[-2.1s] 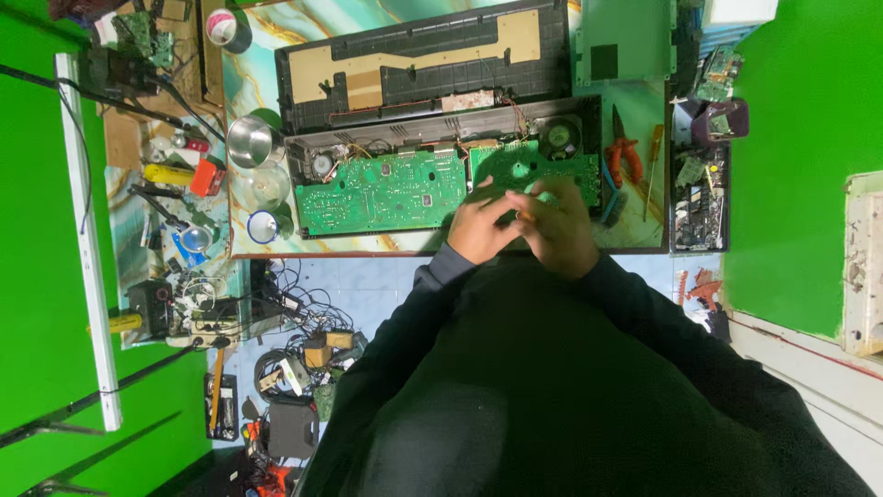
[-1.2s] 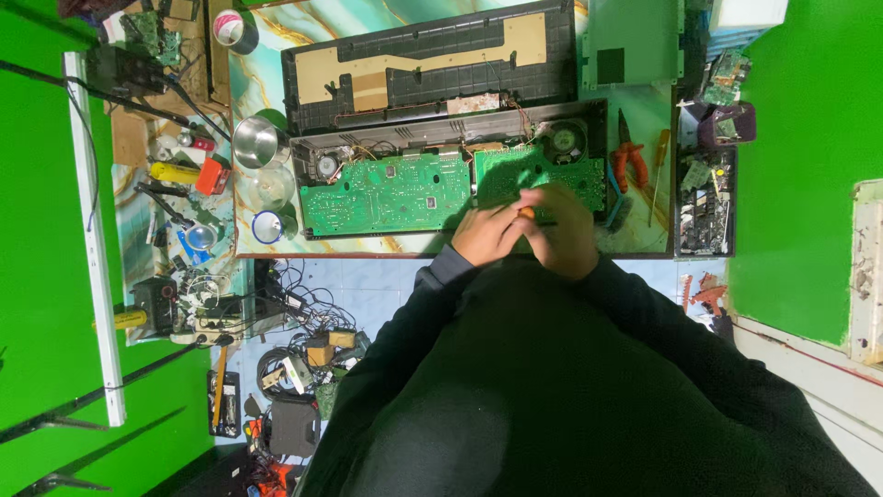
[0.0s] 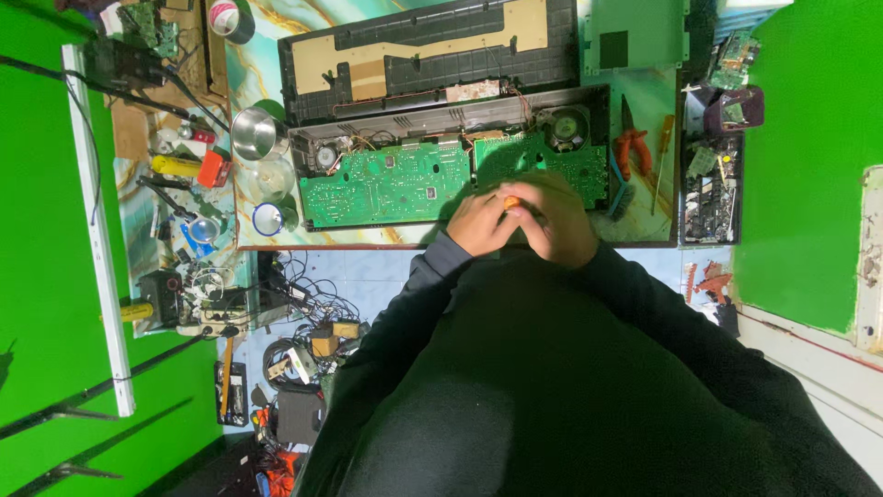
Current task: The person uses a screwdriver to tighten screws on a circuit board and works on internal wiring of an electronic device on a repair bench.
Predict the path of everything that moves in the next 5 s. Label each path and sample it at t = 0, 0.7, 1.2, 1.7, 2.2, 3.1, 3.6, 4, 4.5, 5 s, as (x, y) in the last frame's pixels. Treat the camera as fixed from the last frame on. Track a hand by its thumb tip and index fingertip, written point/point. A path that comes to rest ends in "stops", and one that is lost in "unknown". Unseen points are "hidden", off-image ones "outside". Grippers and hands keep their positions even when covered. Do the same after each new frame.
orange and black handled screwdriver: (512, 203) (519, 202) (517, 200) (515, 197) (516, 194) (490, 198) (513, 144) (514, 138) (528, 150) (481, 152)
left hand: (523, 212)/(518, 198) (524, 215)/(521, 198) (519, 216)/(519, 198) (518, 217)/(514, 198) (518, 206)/(518, 191) (513, 208)/(517, 204) (500, 191)/(504, 196) (498, 195)/(500, 204) (503, 197)/(492, 214) (476, 203)/(483, 220)
right hand: (512, 208)/(503, 186) (515, 209)/(508, 188) (517, 207)/(513, 192) (517, 203)/(507, 186) (530, 193)/(512, 166) (523, 212)/(524, 191) (521, 206)/(524, 199) (519, 204)/(524, 203) (516, 206)/(519, 202) (494, 212)/(494, 204)

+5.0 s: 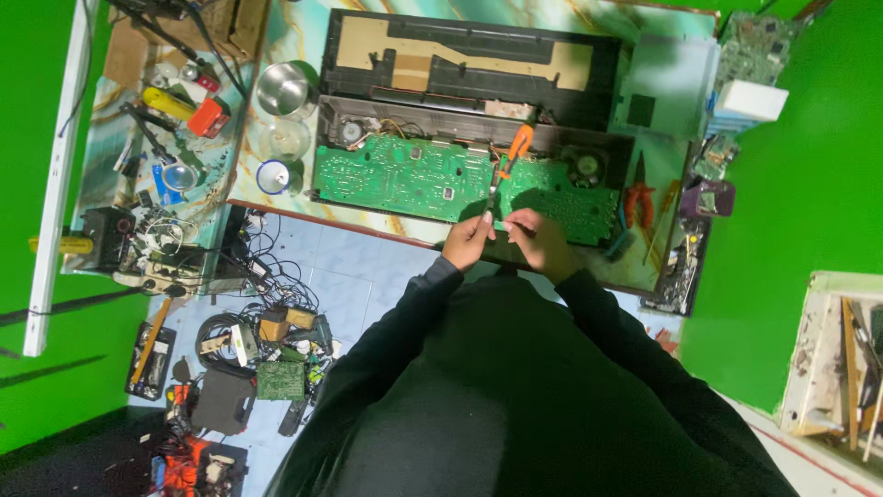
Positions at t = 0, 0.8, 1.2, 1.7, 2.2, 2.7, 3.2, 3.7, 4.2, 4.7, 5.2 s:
orange and black handled screwdriver: (504, 173) (275, 227) (228, 222) (244, 187) (246, 159) (243, 158) (241, 135) (285, 168) (389, 226) (467, 283) (494, 291)
left hand: (489, 218)/(491, 237) (286, 283)/(300, 277) (246, 276)/(263, 274) (230, 207)/(231, 233) (243, 173)/(250, 166) (226, 159)/(245, 161) (218, 149)/(234, 154) (253, 170)/(266, 164) (364, 207)/(374, 199) (428, 238)/(435, 234) (466, 221)/(475, 214)
right hand: (506, 229)/(507, 222) (286, 280)/(289, 270) (245, 276)/(248, 269) (241, 202)/(242, 198) (253, 179)/(256, 171) (265, 173)/(265, 166) (256, 169)/(257, 159) (253, 172)/(259, 164) (360, 213)/(362, 205) (432, 248)/(437, 244) (461, 215)/(467, 209)

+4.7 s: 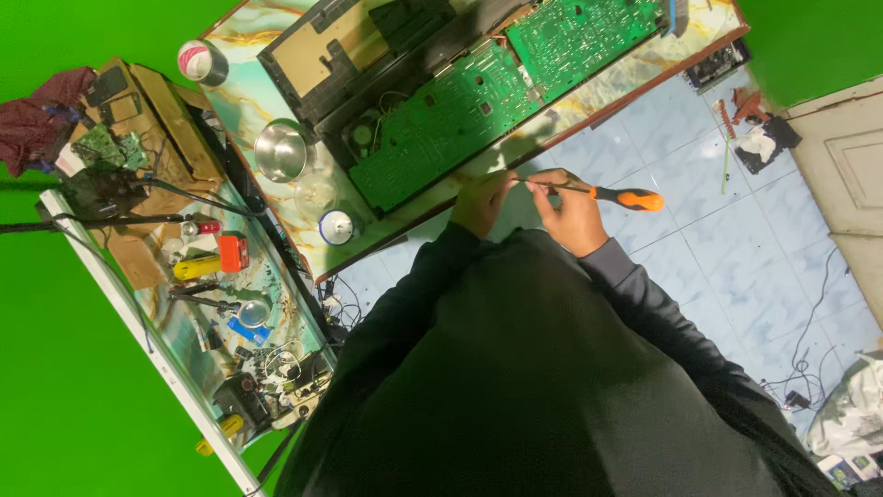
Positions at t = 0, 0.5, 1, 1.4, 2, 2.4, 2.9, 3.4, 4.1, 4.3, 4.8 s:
orange and black handled screwdriver: (593, 193) (626, 180) (644, 114) (652, 60) (646, 50) (634, 68) (609, 76) (611, 81) (582, 94) (578, 101) (609, 71)
left hand: (509, 183)/(512, 175) (524, 143)/(528, 130) (526, 112)/(522, 97) (541, 98)/(527, 82) (531, 86)/(522, 97) (539, 83)/(524, 81) (540, 85)/(528, 67) (536, 89)/(524, 74) (538, 82)/(527, 68) (550, 56)/(549, 40) (617, 54)/(628, 1)
right hand: (532, 186)/(533, 179) (535, 134)/(537, 124) (533, 94)/(533, 87) (552, 72)/(552, 65) (558, 60)/(559, 56) (555, 70)/(555, 64) (549, 74)/(553, 70) stops

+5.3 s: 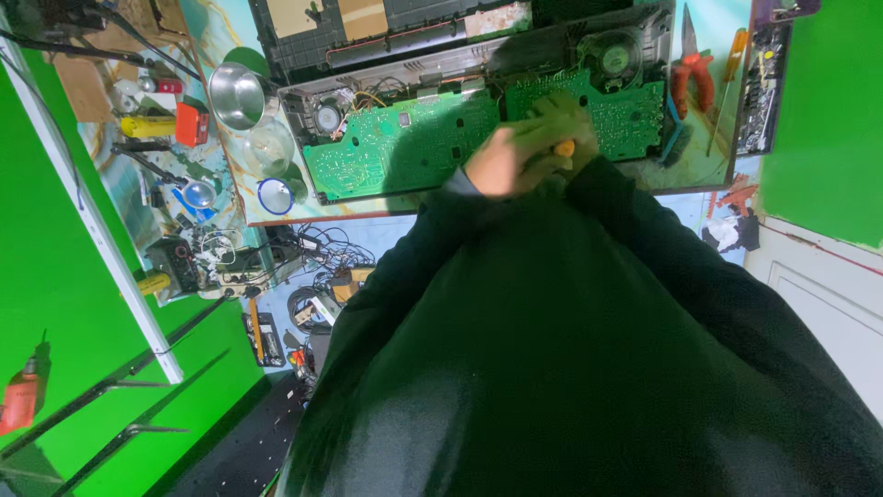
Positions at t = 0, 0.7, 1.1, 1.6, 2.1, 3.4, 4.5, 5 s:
orange and black handled screwdriver: (561, 146) (573, 148) (549, 134) (548, 128) (547, 121) (559, 141) (556, 136) (554, 135)
left hand: (558, 166)/(570, 126) (571, 171)/(579, 131) (547, 154)/(554, 121) (532, 139)/(537, 109) (541, 132)/(545, 115) (560, 146)/(554, 127) (555, 141)/(548, 122) (553, 140)/(554, 118)
right hand: (530, 134)/(536, 120) (535, 136)/(539, 109) (552, 139)/(551, 106) (543, 131)/(545, 105) (545, 134)/(547, 110) (558, 148)/(558, 127) (550, 152)/(552, 122) (554, 139)/(548, 122)

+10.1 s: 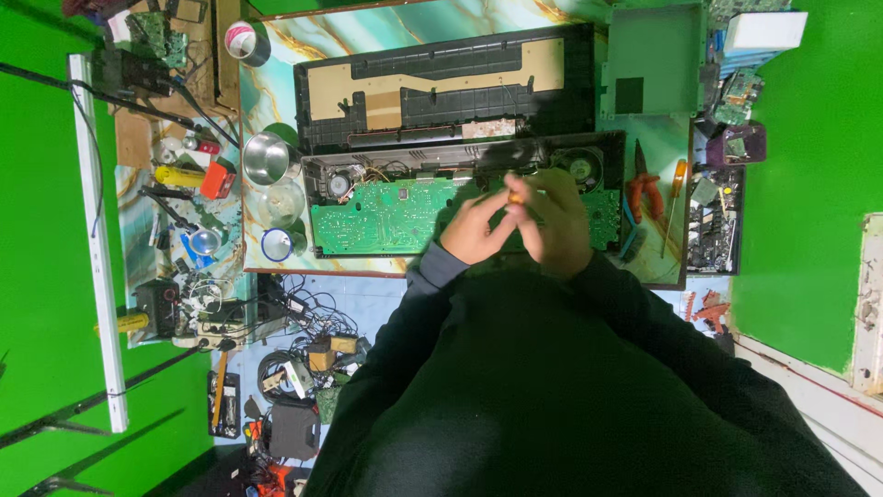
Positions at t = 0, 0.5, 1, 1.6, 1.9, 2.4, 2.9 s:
orange and black handled screwdriver: (515, 197) (509, 204) (509, 207) (507, 208) (508, 209) (482, 195) (462, 197)
left hand: (516, 218)/(518, 199) (518, 211)/(513, 195) (509, 220)/(513, 194) (507, 210)/(504, 194) (511, 212)/(512, 197) (499, 197)/(505, 185) (481, 200)/(493, 192)
right hand: (510, 205)/(509, 183) (507, 213)/(504, 187) (501, 213)/(501, 189) (497, 219)/(503, 191) (500, 217)/(504, 188) (515, 202)/(519, 192) (505, 205)/(515, 199)

